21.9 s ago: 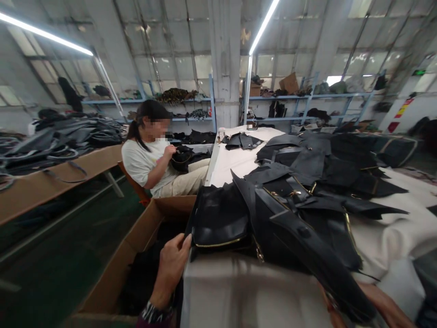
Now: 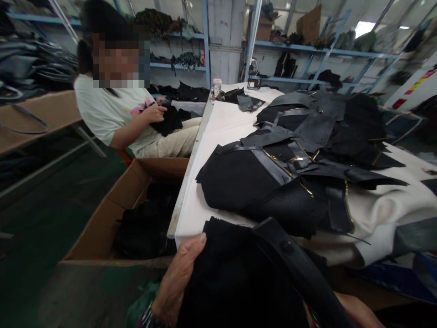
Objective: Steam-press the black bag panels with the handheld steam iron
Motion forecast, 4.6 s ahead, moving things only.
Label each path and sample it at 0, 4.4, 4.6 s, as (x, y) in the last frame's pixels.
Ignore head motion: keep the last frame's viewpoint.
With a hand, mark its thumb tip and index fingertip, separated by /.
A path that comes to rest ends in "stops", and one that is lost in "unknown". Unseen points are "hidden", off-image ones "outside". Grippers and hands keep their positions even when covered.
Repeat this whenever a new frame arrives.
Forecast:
stack of black zippered bag panels: (236, 278) (251, 188) (248, 183)
left hand: (208, 237)/(213, 235) (241, 148)/(240, 147) (243, 146)/(240, 149)

